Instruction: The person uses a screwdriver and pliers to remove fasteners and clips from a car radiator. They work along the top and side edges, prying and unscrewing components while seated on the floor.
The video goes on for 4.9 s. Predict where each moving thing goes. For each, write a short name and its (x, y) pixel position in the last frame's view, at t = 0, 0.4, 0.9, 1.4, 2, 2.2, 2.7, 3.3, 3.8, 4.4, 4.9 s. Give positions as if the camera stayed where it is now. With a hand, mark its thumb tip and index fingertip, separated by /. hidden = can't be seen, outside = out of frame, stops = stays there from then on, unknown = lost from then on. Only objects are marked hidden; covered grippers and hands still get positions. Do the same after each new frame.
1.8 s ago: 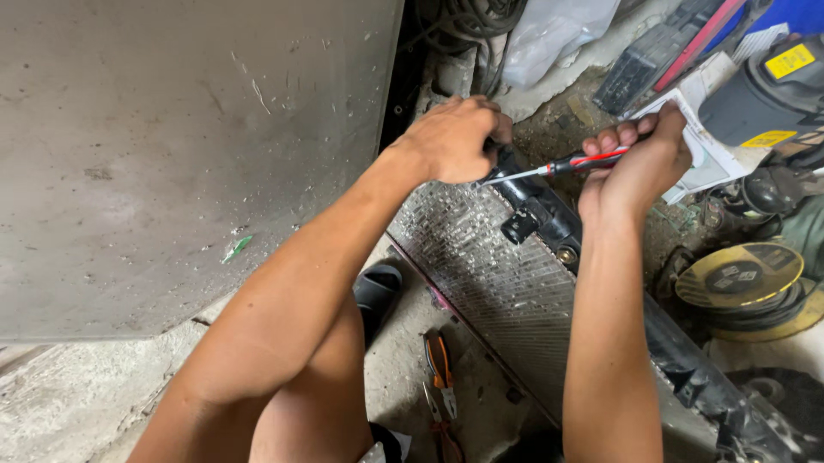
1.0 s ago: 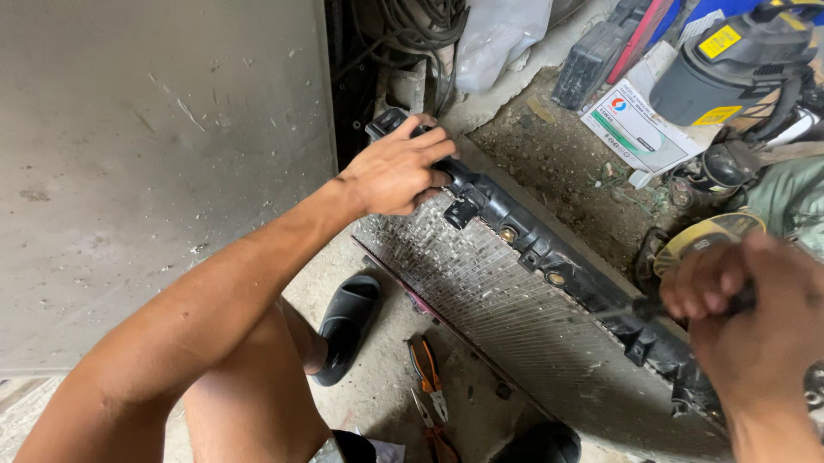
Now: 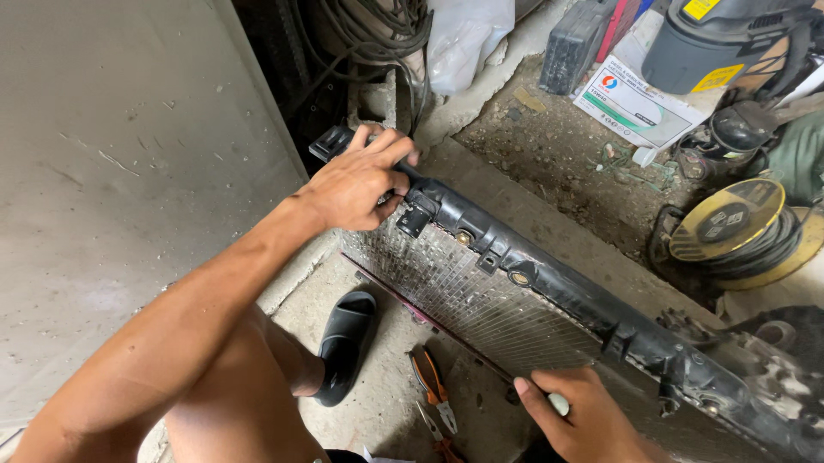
red and black screwdriver: (556, 403) (568, 397) (564, 395) (566, 396) (557, 413) (605, 414) outside (745, 335) (730, 328) (720, 338) (685, 322)
car radiator with black plastic tank: (530, 304) (532, 305) (530, 304) (528, 304) (525, 303) (525, 301) (493, 286) stops
left hand: (390, 207)/(392, 202) (392, 189)/(391, 180) (395, 216)/(393, 210) (406, 178)/(400, 168) (489, 233)/(494, 214) (532, 269)/(527, 240) (606, 338)/(585, 288) (668, 355)/(631, 314) (669, 349)/(633, 317) (648, 341)/(622, 314) (645, 346)/(616, 326)
right hand: (522, 383)/(555, 412) (534, 380)/(565, 406) (526, 375)/(548, 404) (529, 382)/(552, 405) (520, 396)/(550, 419) (570, 387)/(589, 422) outside outside/(792, 308) outside/(787, 295) outside/(780, 313) (759, 223)/(742, 258)

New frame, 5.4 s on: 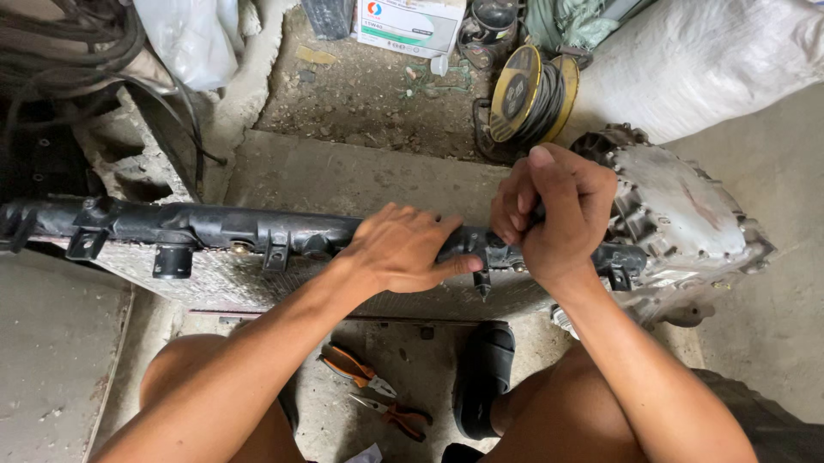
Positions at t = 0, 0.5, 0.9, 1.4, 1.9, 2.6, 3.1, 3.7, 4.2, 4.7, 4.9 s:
red and black screwdriver: (530, 219) (499, 213) (533, 206) (641, 256) (622, 306) (488, 317) (483, 237) (529, 213) (643, 235) (626, 220) (619, 196)
left hand: (479, 269)/(448, 228) (484, 244)/(455, 230) (485, 249)/(458, 217) (506, 264)/(478, 223) (499, 250)/(484, 231) (485, 273)/(500, 220) (481, 267)/(467, 256) (502, 285)/(500, 225) (493, 273)/(488, 219) (492, 268)/(484, 223) (494, 265)/(483, 220)
right hand: (546, 150)/(536, 206) (535, 105)/(529, 159) (584, 116)/(565, 179) (732, 196)/(687, 249) (655, 261)/(618, 305) (464, 288)/(482, 319) (455, 215)/(479, 241) (536, 132)/(529, 184) (744, 155)/(685, 217) (692, 140)/(659, 182) (681, 102)/(648, 143)

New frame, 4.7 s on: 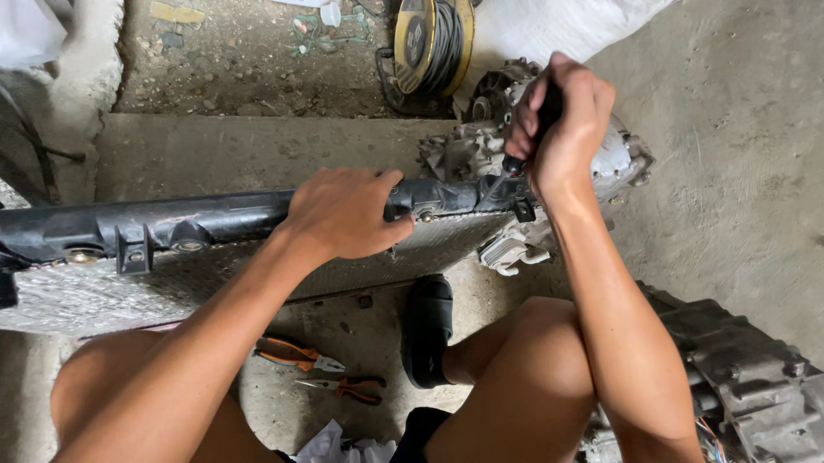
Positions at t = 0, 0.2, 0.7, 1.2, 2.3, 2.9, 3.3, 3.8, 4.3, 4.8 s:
red and black screwdriver: (521, 152) (515, 129) (579, 135) (626, 200) (631, 161) (613, 190) (611, 181) (614, 180) (602, 185) (591, 188)
car radiator with black plastic tank: (225, 264) (228, 263) (224, 266) (245, 254) (251, 244) (257, 243) (253, 242) (248, 250) stops
left hand: (406, 224)/(392, 179) (407, 221)/(390, 176) (401, 217)/(384, 176) (389, 215)/(374, 176) (381, 220)/(369, 175) (389, 220)/(380, 172) stops
right hand: (568, 59)/(546, 108) (556, 22)/(533, 70) (695, 24)/(641, 86) (737, 167)/(678, 192) (727, 92)/(676, 131) (696, 140)/(651, 172) (718, 128)/(669, 159) (708, 135)/(674, 161) (690, 152)/(661, 172) (667, 152)/(646, 173)

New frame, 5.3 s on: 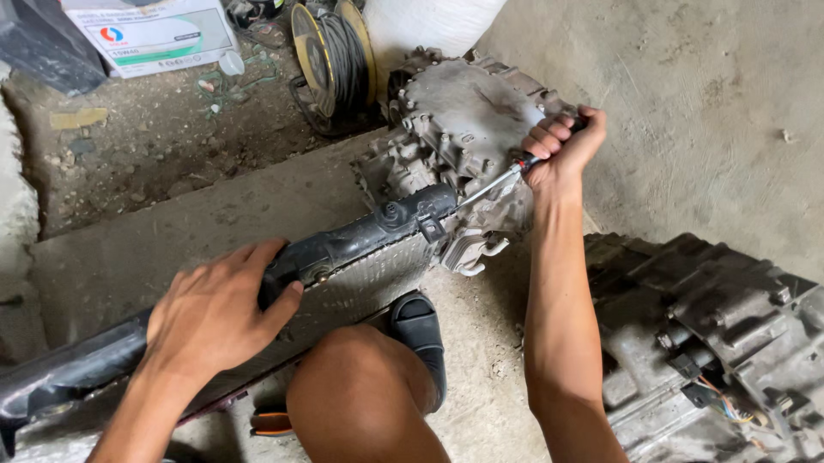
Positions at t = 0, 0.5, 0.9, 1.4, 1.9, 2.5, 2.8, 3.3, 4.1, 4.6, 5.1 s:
red and black screwdriver: (530, 161) (535, 165) (521, 177) (505, 190) (522, 178) (506, 182) (530, 178) (519, 187) (496, 186) stops
car radiator with black plastic tank: (129, 376) (130, 381) (133, 375) (132, 374) (130, 377) (132, 376) (136, 377) (138, 381) (139, 381) (143, 392) (145, 389)
right hand: (581, 103)/(571, 127) (594, 118)/(582, 141) (575, 132)/(566, 154) (565, 140)/(551, 164) (588, 130)/(575, 157) (561, 131)/(549, 155) (585, 130)/(572, 155) (582, 145)/(569, 168) (545, 138)/(537, 162) stops

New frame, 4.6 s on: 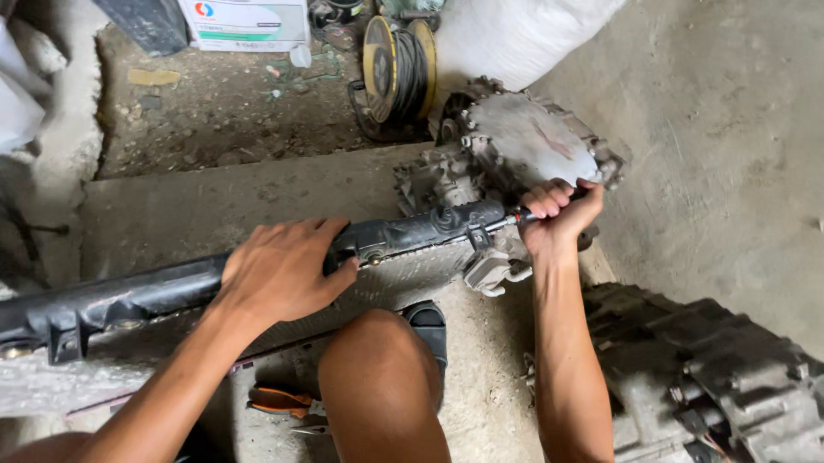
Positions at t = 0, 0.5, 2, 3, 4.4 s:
red and black screwdriver: (528, 212) (532, 215) (594, 217) (497, 215) (477, 234)
right hand: (591, 174)/(579, 195) (588, 177)/(577, 197) (661, 185)/(643, 206) (576, 162)/(553, 190) (564, 188)/(537, 213)

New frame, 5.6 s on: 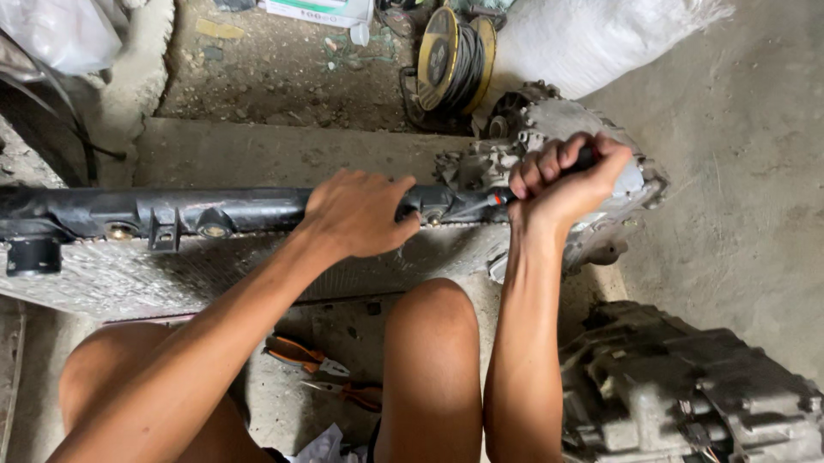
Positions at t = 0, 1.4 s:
red and black screwdriver: (512, 193) (276, 103)
left hand: (412, 220)/(406, 183) (200, 165)/(188, 140)
right hand: (615, 137)/(575, 164) outside/(267, 33)

